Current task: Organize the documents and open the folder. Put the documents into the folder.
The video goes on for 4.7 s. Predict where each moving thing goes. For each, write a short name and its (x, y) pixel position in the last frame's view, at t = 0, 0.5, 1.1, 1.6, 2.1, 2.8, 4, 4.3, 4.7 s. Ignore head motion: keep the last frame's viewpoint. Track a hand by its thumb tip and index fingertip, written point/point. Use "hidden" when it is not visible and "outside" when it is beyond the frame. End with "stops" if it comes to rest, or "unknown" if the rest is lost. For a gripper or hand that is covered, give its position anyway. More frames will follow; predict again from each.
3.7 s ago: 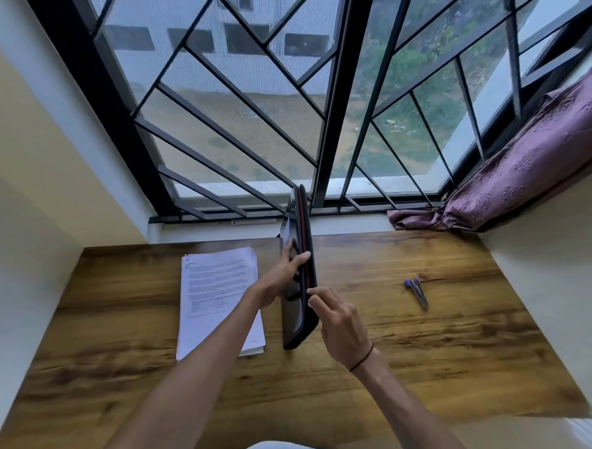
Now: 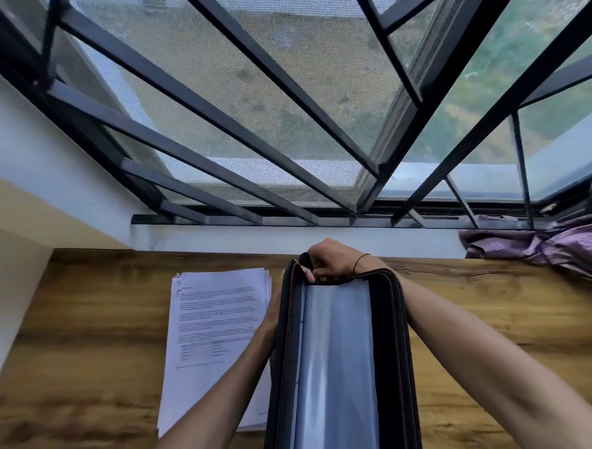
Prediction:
black zippered document folder: (340, 361) (336, 364) (336, 380) (325, 410) (308, 400) (309, 390) (311, 386) (310, 388) (325, 391)
stack of printed documents: (215, 343) (215, 343) (215, 343) (215, 343) (215, 343) (215, 343) (215, 343) (215, 343) (210, 370)
right hand: (319, 269)/(321, 266) (315, 273)/(312, 273) (358, 247)/(342, 271) (420, 346)/(412, 337) (429, 346)/(430, 344) (429, 378)/(422, 357) (402, 378)/(428, 376) (397, 385)/(430, 373) (339, 365)/(357, 344)

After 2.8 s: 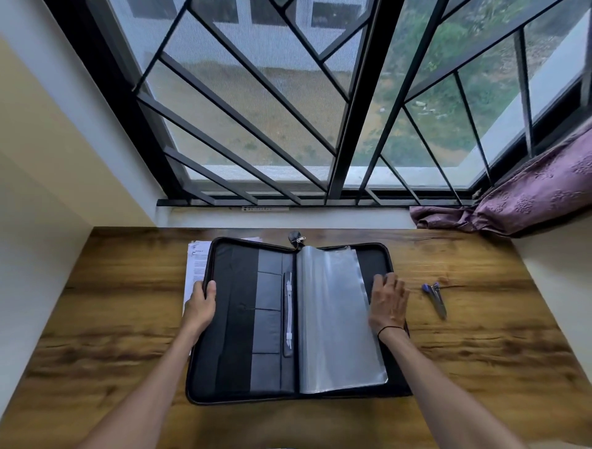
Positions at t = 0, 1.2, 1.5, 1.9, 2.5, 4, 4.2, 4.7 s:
black zippered document folder: (296, 321) (298, 322) (297, 321) (309, 324) (308, 323) (296, 327) (303, 324) (303, 324)
stack of printed documents: (196, 268) (196, 268) (196, 268) (221, 296) (227, 297) (200, 304) (222, 318) (233, 316)
left hand: (212, 283)/(212, 290) (213, 285)/(207, 288) (214, 282)/(206, 281) (195, 290)/(187, 293) (211, 304)/(202, 307) (173, 303)/(170, 293) (195, 313)/(191, 299) (213, 316)/(198, 300)
right hand: (385, 303)/(379, 289) (368, 310)/(387, 308) (364, 315)/(386, 302) (317, 294)/(330, 278) (282, 286)/(282, 283) (252, 279)/(237, 297) (248, 304)/(261, 306) (270, 306)/(277, 298)

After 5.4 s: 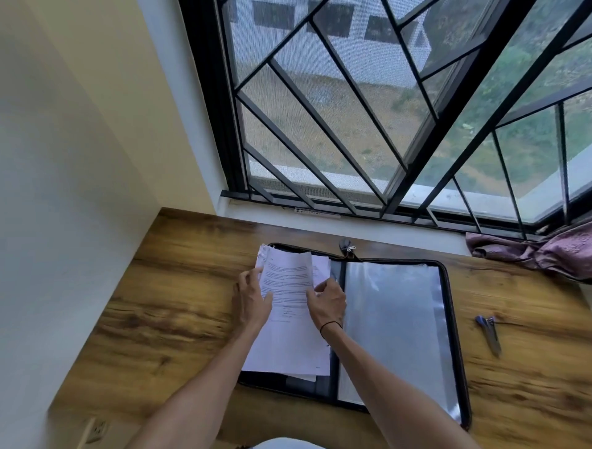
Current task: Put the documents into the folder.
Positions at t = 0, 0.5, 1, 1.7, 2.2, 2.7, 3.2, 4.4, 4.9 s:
stack of printed documents: (290, 313) (284, 302) stops
stapled printed document: (290, 307) (294, 311) (325, 268) (343, 268) (374, 268) (422, 270) (459, 272) (434, 271) (438, 268)
stapled printed document: hidden hidden hidden (307, 323) (307, 323) (307, 323) (307, 323) (312, 316) (332, 306)
left hand: (270, 298)/(262, 275) (292, 267)/(290, 272) (338, 268)/(314, 250) (348, 272)/(333, 249) (374, 263)/(365, 254) (381, 269)/(387, 275) (390, 307)/(392, 281) (353, 306)/(346, 268) (361, 300)/(358, 260)
right hand: (310, 288)/(319, 291) (317, 290)/(313, 282) (330, 243)/(331, 240) (339, 253)/(352, 238) (379, 253)/(380, 247) (422, 264)/(430, 266) (460, 267)/(466, 270) (434, 266)/(441, 266) (440, 264)/(445, 263)

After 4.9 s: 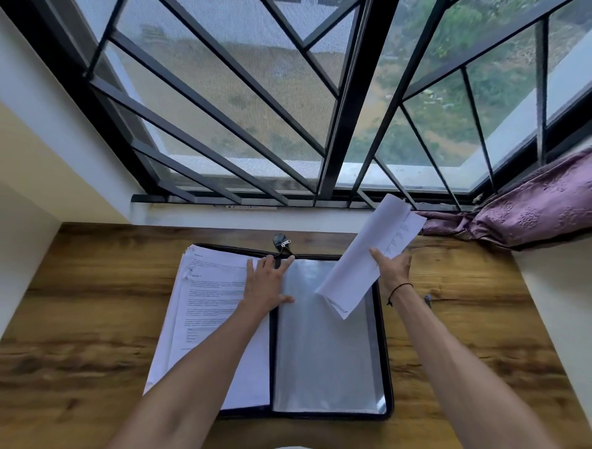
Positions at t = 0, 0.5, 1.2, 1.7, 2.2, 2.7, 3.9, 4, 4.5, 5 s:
stapled printed document: (370, 255) (378, 255) (390, 249) (399, 235) (391, 214) (381, 211) (392, 217) (388, 214) (371, 230) (340, 227)
stapled printed document: (225, 331) (262, 339) stops
left hand: (295, 299)/(289, 256) (288, 288)/(307, 257) (323, 272)/(316, 265) (326, 261)/(322, 262) (326, 275)/(320, 269) (323, 274)/(326, 273) (325, 273)/(331, 274) (325, 273)/(330, 274) (319, 279)/(329, 278) (316, 279)/(328, 278)
right hand: (371, 251)/(377, 249) (378, 250)/(384, 248) (390, 244)/(396, 244) (398, 231)/(405, 229) (391, 212)/(400, 211) (382, 208)/(387, 207) (423, 224)/(430, 214) (422, 216)/(425, 210) (405, 221)/(408, 220) (371, 212)/(366, 209)

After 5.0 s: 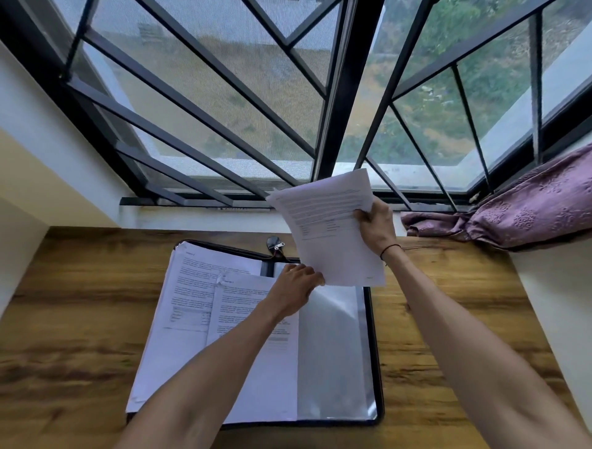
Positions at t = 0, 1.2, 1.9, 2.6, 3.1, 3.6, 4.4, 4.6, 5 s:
stapled printed document: (331, 230) (300, 225) (310, 224) (312, 227) (315, 231) (316, 264) (316, 276) (316, 279) (319, 288)
left hand: (308, 283)/(320, 282) (351, 272)/(346, 274) (345, 272)/(341, 273) (352, 282)/(349, 277) (322, 265)/(326, 252) (282, 240)/(268, 223) (270, 256)/(273, 259) (282, 248)/(278, 243) (289, 239)/(280, 229)
right hand: (363, 214)/(357, 211) (327, 214)/(320, 209) (339, 218)/(336, 215) (339, 223)/(337, 218) (337, 227)/(335, 222) (336, 257)/(333, 248) (334, 240)/(334, 215) (335, 242)/(332, 222) (333, 244)/(336, 234)

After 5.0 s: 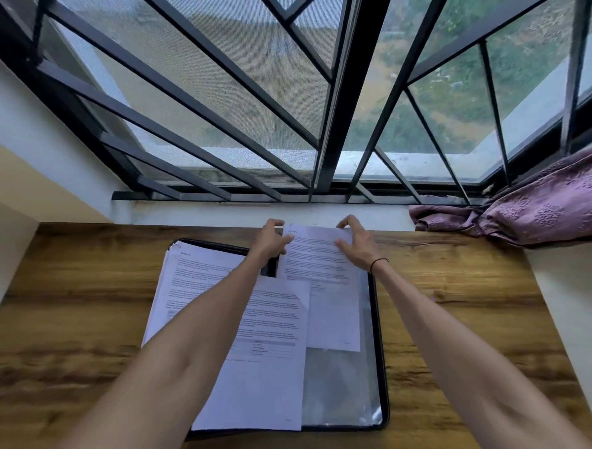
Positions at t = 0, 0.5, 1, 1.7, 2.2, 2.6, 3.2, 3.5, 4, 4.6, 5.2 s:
stack of printed documents: (183, 294) (183, 294) (183, 294) (183, 294) (183, 294) (183, 294) (198, 334) (185, 328) (200, 331) (210, 327) (268, 302)
stapled printed document: (322, 287) (322, 294) (327, 314) (331, 337) (332, 337) (334, 336) (331, 324) stops
stapled printed document: (255, 352) (255, 352) (255, 352) (255, 352) (255, 352) (255, 352) (258, 358) (240, 352) (207, 334) hidden hidden
left hand: (291, 236)/(281, 225) (280, 238)/(277, 242) (285, 252)/(282, 253) (306, 271)/(289, 267) (296, 273)/(294, 266) (295, 281)/(286, 257) (213, 280)/(198, 261) (176, 287)/(161, 278) (181, 294)/(168, 289) (185, 297)/(184, 286) (240, 277)/(241, 259)
right hand: (338, 242)/(341, 231) (350, 243)/(342, 236) (352, 259)/(346, 256) (332, 283)/(340, 272) (336, 279)/(336, 271) (340, 278)/(344, 266) (289, 326)/(317, 319) (277, 314)/(280, 316) (240, 317)/(255, 302) (236, 300)/(268, 291) (293, 296)/(302, 280)

